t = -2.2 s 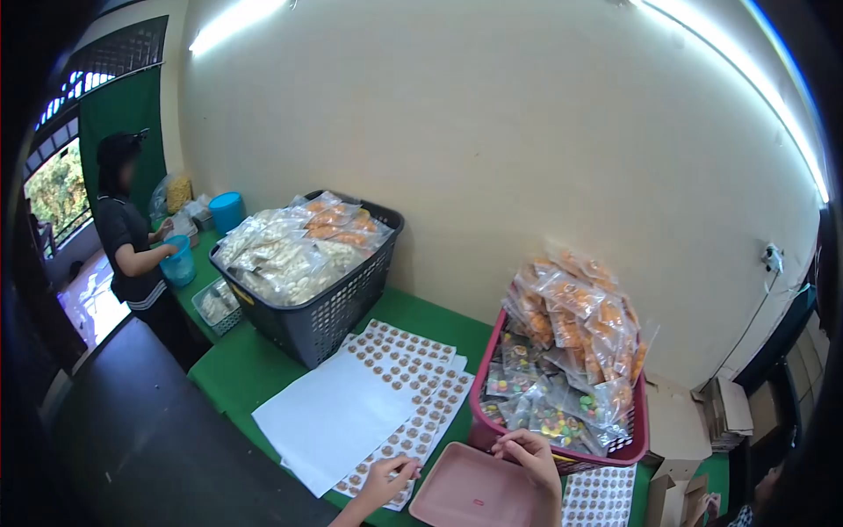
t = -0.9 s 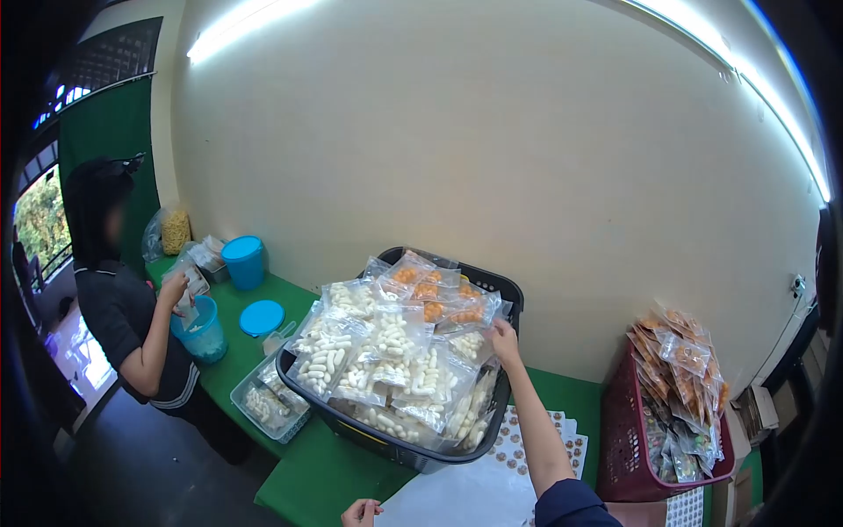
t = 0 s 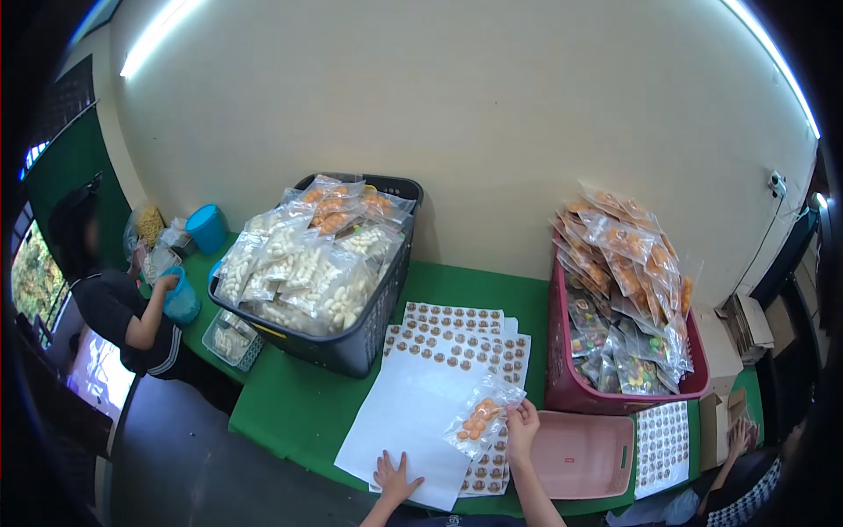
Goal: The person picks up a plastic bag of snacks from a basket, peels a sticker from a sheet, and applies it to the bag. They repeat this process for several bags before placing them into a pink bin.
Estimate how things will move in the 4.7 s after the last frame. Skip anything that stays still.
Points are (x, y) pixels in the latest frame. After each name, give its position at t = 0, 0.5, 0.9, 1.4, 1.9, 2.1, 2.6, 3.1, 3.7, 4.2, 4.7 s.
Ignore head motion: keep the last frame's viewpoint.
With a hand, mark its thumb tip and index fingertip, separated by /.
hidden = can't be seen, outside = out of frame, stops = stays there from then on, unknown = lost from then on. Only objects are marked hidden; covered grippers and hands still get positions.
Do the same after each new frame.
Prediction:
clear bag of orange snacks: (482, 416) (480, 460) (464, 455) (450, 437) (436, 450) (412, 464) (373, 449) (361, 466) (364, 473) (378, 470) (382, 478)
left hand: (425, 480)/(405, 455) (447, 463)/(457, 464) (458, 468)/(461, 467) (449, 461)/(455, 464) (439, 475)/(445, 479) (416, 461)/(422, 458) (384, 451)/(386, 445) (372, 467)/(374, 463) (374, 472)/(373, 466) (392, 472)/(388, 463) (393, 476)/(392, 472)
right hand: (510, 407)/(518, 397) (500, 437)/(497, 430) (476, 454)/(473, 459) (465, 465)/(465, 465) (453, 471)/(450, 472) (437, 478)/(434, 481) (493, 375)/(503, 362) (493, 375)/(501, 361) (493, 375)/(498, 367) (494, 383)/(498, 371) (489, 386)/(491, 374)

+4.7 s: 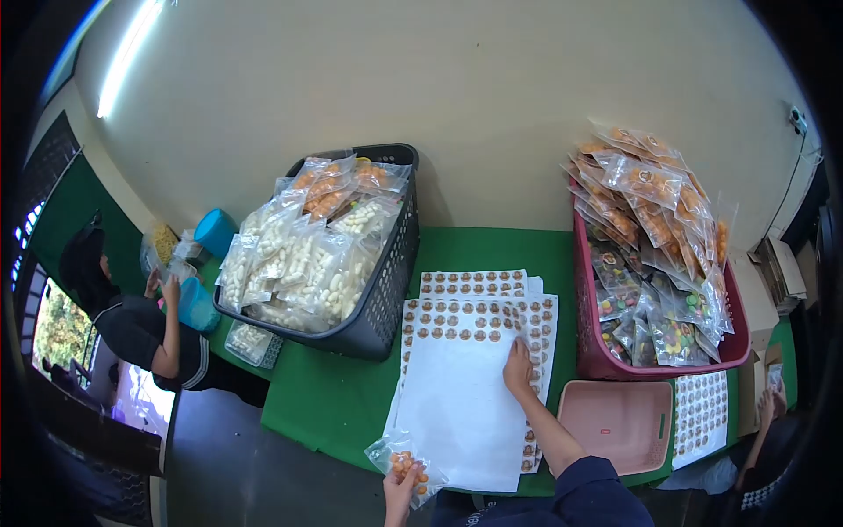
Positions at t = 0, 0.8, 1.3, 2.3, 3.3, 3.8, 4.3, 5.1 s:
clear bag of orange snacks: (406, 468) (405, 468) (398, 477) (348, 439) (341, 395) (375, 399) (426, 420) (357, 431)
small round sticker: hidden hidden hidden (506, 331) (343, 406) (375, 407) (430, 427) (361, 437)
left hand: (415, 467)/(414, 461) (415, 468)/(413, 460) (410, 478)/(406, 469) (358, 444)/(358, 438) (332, 394)/(349, 391) (364, 400)/(380, 394) (427, 431)/(432, 413) (352, 437)/(360, 425)
right hand: (516, 356)/(517, 343) (524, 340)/(526, 338) (516, 344)/(517, 336) (494, 344)/(504, 338) (349, 410)/(354, 398) (378, 411)/(390, 403) (438, 432)/(450, 422) (366, 440)/(377, 431)

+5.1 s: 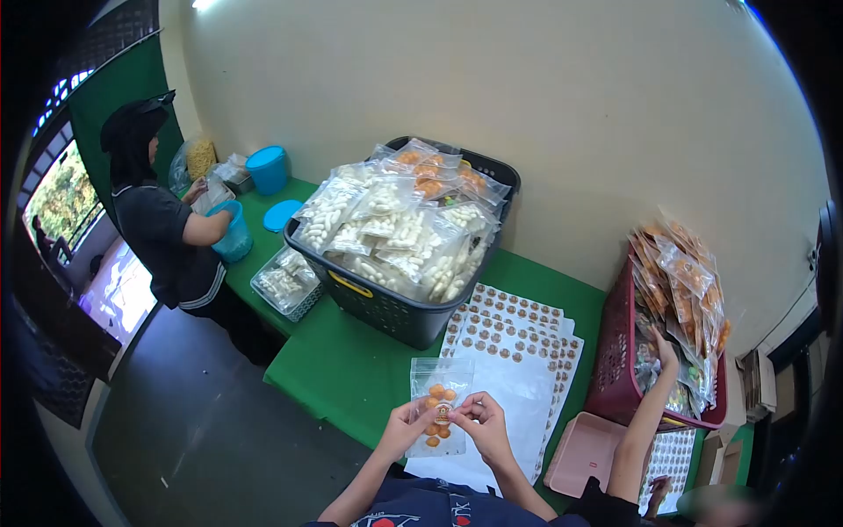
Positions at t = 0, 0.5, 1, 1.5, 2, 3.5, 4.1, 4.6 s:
clear bag of orange snacks: (440, 406) (362, 390) (335, 389) (322, 385) (319, 382) (389, 374) (403, 387) (503, 411)
small round sticker: (443, 412) (363, 395) hidden hidden hidden (389, 379) hidden hidden
left hand: (434, 410)/(439, 401) (360, 400)/(365, 380) (329, 394)/(336, 376) (319, 389)/(327, 375) (313, 386)/(321, 374) (383, 377)/(393, 362) (400, 386)/(407, 374) (495, 413)/(501, 401)
right hand: (451, 415)/(463, 408) (391, 385)/(399, 377) (338, 395)/(345, 381) (325, 393)/(330, 375) (323, 388)/(324, 371) (400, 377)/(401, 368) (408, 387)/(414, 377) (511, 413)/(514, 401)

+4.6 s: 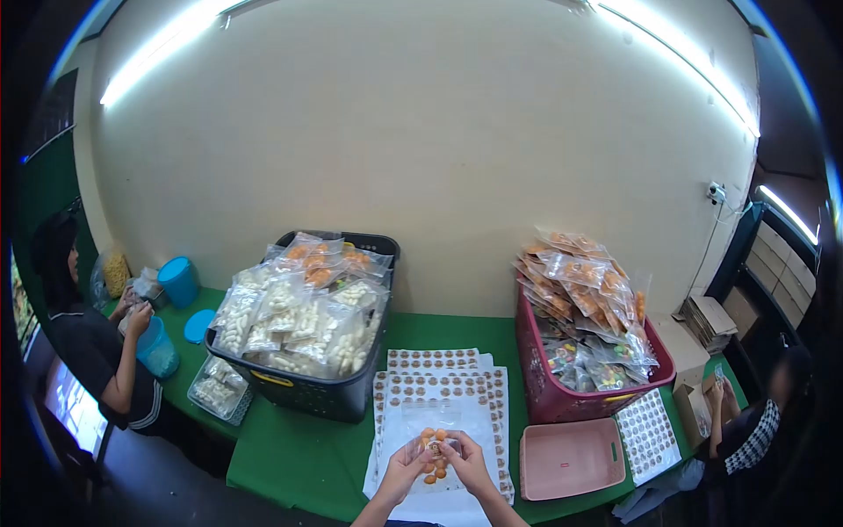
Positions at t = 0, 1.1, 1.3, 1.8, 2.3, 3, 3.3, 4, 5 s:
clear bag of orange snacks: (433, 448) (527, 473) (538, 478) (546, 495) (543, 497) (457, 488) (429, 476) (433, 444) (497, 442)
small round sticker: hidden hidden (537, 481) (547, 498) (544, 498) (459, 491) (429, 479) (432, 448) hidden
left hand: (426, 451)/(429, 441) (524, 460)/(522, 452) (536, 460)/(538, 459) (545, 473)/(545, 473) (541, 475)/(540, 474) (445, 469)/(449, 467) (416, 450)/(424, 450) (419, 441)/(412, 421) (493, 425)/(496, 427)
right hand: (441, 448)/(441, 438) (531, 483)/(528, 466) (548, 476)/(545, 464) (558, 471)/(555, 471) (551, 474)/(549, 472) (460, 466)/(459, 464) (443, 455)/(438, 451) (453, 436)/(447, 430) (517, 428)/(508, 425)

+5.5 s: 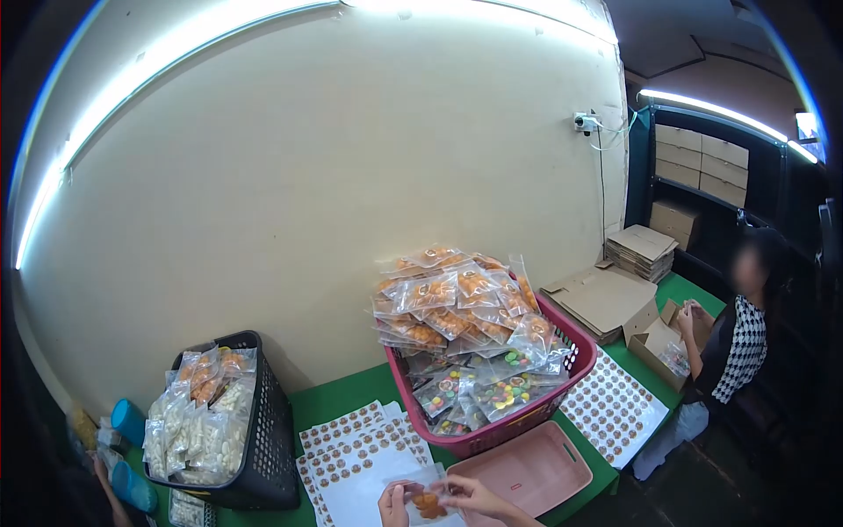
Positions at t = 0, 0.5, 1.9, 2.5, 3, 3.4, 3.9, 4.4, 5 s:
clear bag of orange snacks: (424, 498) (430, 478) (421, 256) (416, 322) (409, 351) (406, 349) (410, 360) stops
left hand: (399, 487)/(408, 481) (428, 489)/(428, 482) (373, 494)/(374, 489) (384, 520)/(383, 514) outside outside outside outside (189, 495)/(180, 481)
right hand: (442, 497)/(435, 488) (454, 492)/(447, 488) (419, 256)/(422, 237) (416, 353)/(407, 331) (416, 380)/(407, 368) (401, 376)/(395, 373) (345, 511)/(341, 517) (310, 452)/(305, 452) (204, 444)/(202, 445)

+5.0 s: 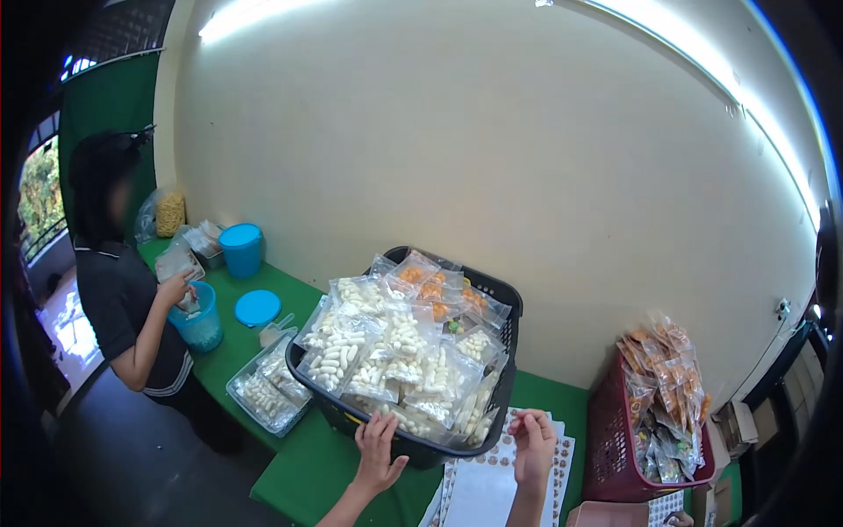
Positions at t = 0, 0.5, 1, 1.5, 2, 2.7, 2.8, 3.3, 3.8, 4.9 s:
clear bag of orange snacks: (436, 292) (435, 288) (421, 294) (481, 280) (432, 465) (369, 498) (382, 506) outside outside (424, 525)
left hand: (410, 453)/(398, 427) (403, 440)/(405, 434) (405, 443)/(408, 432) (398, 439)/(403, 429) (400, 492)/(404, 480) (382, 515)/(389, 508) (399, 519)/(401, 507) outside outside outside/(443, 522)
right hand: (530, 416)/(522, 416) (447, 283)/(440, 282) (420, 287)/(415, 283) (503, 291)/(501, 280) (480, 487)/(479, 477) outside/(516, 522) outside/(517, 526) (526, 476)/(530, 470) (522, 476)/(524, 471) (519, 474)/(519, 473)

